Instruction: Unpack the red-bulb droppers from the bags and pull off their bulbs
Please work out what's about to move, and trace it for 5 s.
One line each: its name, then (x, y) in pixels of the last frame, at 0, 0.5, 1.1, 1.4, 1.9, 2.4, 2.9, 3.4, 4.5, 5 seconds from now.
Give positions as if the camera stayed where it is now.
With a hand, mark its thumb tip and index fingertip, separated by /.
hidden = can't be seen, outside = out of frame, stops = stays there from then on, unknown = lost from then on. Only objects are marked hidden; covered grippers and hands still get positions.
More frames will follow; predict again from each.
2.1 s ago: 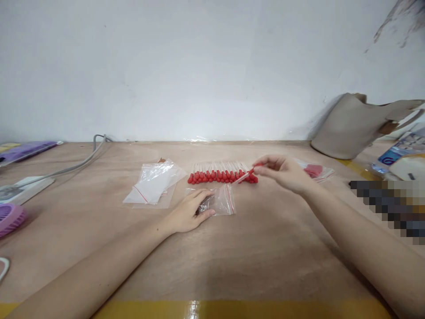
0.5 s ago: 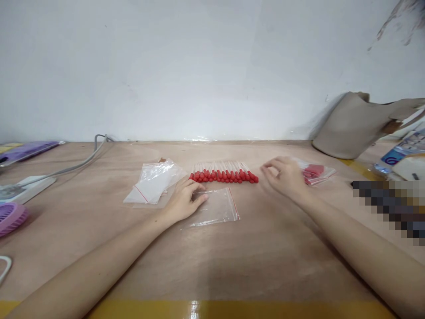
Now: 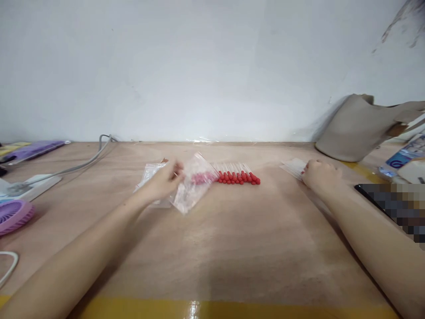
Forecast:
clear zip bag: (194, 183) (156, 184) stops
clear zip bag: (299, 168) (223, 201) (218, 219) (217, 221) (213, 226) (211, 226) (212, 226) stops
left hand: (183, 175)/(181, 174) (154, 182)/(154, 179) (227, 217)/(230, 198) (224, 218)/(229, 198) (221, 208)/(228, 201) (218, 207)/(225, 206) (218, 205)/(228, 203) (219, 205)/(228, 204) (225, 205)/(228, 207) (224, 206)/(228, 206)
right hand: (307, 167)/(308, 168) (243, 200)/(236, 203) (241, 200)/(238, 202) (238, 205)/(233, 203) (231, 210)/(227, 207) (233, 212)/(229, 214) (233, 208)/(233, 211) (234, 209)/(233, 212) (235, 209)/(231, 212) (236, 208)/(237, 213)

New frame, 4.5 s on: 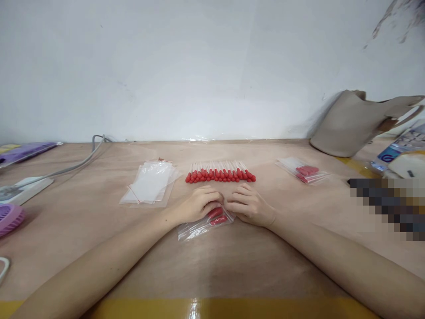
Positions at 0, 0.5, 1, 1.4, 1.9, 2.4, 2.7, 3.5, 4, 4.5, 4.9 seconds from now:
clear zip bag: (206, 223) (206, 223) (205, 221) (204, 221) (203, 214) (210, 205) (210, 203) (213, 204) stops
small bunch of red-bulb droppers: hidden hidden hidden hidden hidden (212, 202) (212, 199) (214, 199) (216, 200) (252, 163) (214, 169)
left hand: (221, 203)/(224, 205) (220, 204)/(224, 204) (217, 203)/(222, 204) (213, 201)/(219, 204) (210, 197)/(216, 195) (208, 217)/(210, 192) (210, 213)/(213, 192) (210, 212)/(214, 196) stops
right hand: (230, 207)/(226, 210) (231, 206)/(232, 211) (230, 206)/(226, 208) (231, 203)/(232, 207) (226, 202)/(220, 202) (223, 203)/(220, 200) (219, 205)/(220, 195) (223, 207)/(217, 199) (225, 203)/(225, 197) (260, 160)/(258, 154) (219, 163)/(212, 163)

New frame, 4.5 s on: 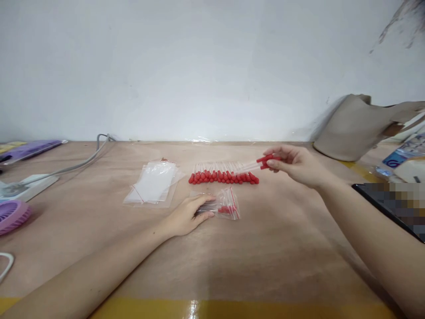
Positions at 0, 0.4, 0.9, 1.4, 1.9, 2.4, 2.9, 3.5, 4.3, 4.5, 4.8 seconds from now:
clear zip bag: (218, 205) (218, 206) (217, 207) (216, 208) (217, 205) (218, 205) (221, 206) (219, 206) (209, 218) (208, 218) (188, 183)
clear zip bag: (307, 174) (307, 174) (307, 174) (307, 174) (307, 174) (307, 174) (307, 174) (307, 174) (307, 174) (307, 174) (295, 168)
small bunch of red-bulb droppers: (256, 165) (217, 170) (212, 171) (212, 171) hidden hidden hidden hidden hidden hidden hidden
small bunch of red-bulb droppers: (218, 209) (217, 209) (217, 210) (217, 210) (225, 199) (229, 197) (241, 155) (223, 173) hidden hidden hidden
left hand: (214, 213)/(218, 199) (214, 213)/(218, 199) (214, 213)/(218, 200) (213, 213)/(218, 199) (212, 214)/(216, 197) (213, 219)/(217, 197) (214, 215)/(223, 205) (215, 219)/(224, 204) (204, 199)/(200, 195) (204, 201)/(198, 203) (176, 173)/(172, 169)
right hand: (265, 162)/(262, 156) (223, 164)/(215, 164) (224, 173)/(218, 165) (229, 214)/(227, 208) (234, 203)/(229, 201) (241, 192)/(240, 187) (249, 156)/(245, 154) (225, 190)/(219, 184) (238, 192)/(234, 190) (277, 165)/(275, 164) (295, 173)/(298, 171)

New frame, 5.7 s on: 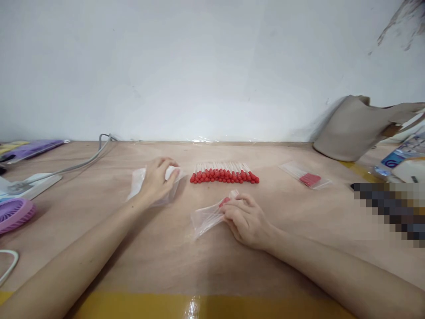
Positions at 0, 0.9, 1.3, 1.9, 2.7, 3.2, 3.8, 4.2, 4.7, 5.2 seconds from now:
clear zip bag: (151, 188) (147, 199) stops
clear zip bag: (212, 215) (214, 220) (214, 222) (208, 223) (209, 210) (216, 208) (215, 205) stops
small bunch of red-bulb droppers: hidden hidden hidden hidden hidden (211, 205) (212, 202) (213, 203) (220, 201) (228, 199)
left hand: (178, 171)/(178, 168) (213, 216)/(220, 198) (223, 206)/(232, 202) (224, 208)/(229, 210) (214, 194)/(220, 197) (210, 216)/(215, 197) (212, 214)/(216, 195) stops
right hand: (229, 214)/(224, 219) (236, 204)/(233, 207) (235, 208)/(232, 210) (233, 212)/(230, 215) (233, 204)/(231, 208) (226, 200)/(222, 206) (220, 208)/(220, 199) (221, 206)/(222, 200) (229, 204)/(225, 199) (237, 197)/(236, 194)

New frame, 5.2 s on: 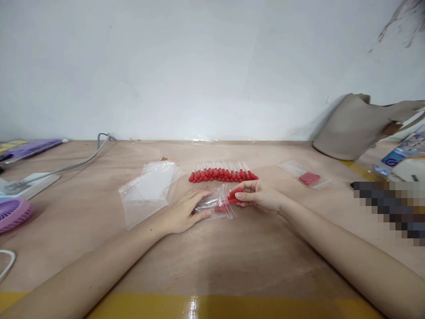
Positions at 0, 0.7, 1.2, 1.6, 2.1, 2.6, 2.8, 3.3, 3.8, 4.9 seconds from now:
clear zip bag: (145, 199) (145, 199) (145, 199) (145, 199) (145, 199) (145, 199) (145, 199) (145, 199) (145, 199) (138, 192)
clear zip bag: (215, 203) (216, 202) (215, 202) (215, 203) (215, 206) (218, 205) (220, 205) (220, 205) (220, 206) (205, 226)
small bunch of red-bulb droppers: (226, 198) (236, 163) (231, 169) (230, 169) hidden hidden hidden hidden hidden hidden
small bunch of red-bulb droppers: (214, 209) (215, 207) (215, 208) (215, 207) (221, 207) (230, 195) (255, 163) (242, 167) stops
right hand: (236, 196)/(235, 193) (242, 163)/(235, 165) (233, 175)/(230, 171) (231, 201)/(230, 201) (228, 214)/(226, 209) (241, 191)/(237, 185) (266, 157)/(262, 149) (251, 170)/(241, 167) (245, 177)/(241, 174) (227, 205)/(222, 201)

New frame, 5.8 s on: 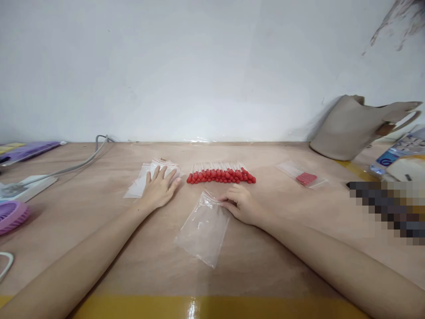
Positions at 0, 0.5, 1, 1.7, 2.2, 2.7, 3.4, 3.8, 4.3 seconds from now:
clear zip bag: (205, 229) (187, 200) (157, 181) (156, 184) (148, 186) stops
clear zip bag: (302, 175) (302, 175) (270, 184) (211, 199) (217, 208) (217, 211) (212, 210) (209, 218) (209, 221)
left hand: (180, 179)/(178, 171) (185, 176)/(182, 164) (154, 174)/(153, 174) (161, 169)/(142, 165) (213, 223)/(222, 200) (215, 217)/(223, 201) (220, 217)/(227, 199) (220, 204)/(228, 204) (222, 209)/(225, 207)
right hand: (222, 203)/(219, 203) (246, 174)/(244, 169) unknown

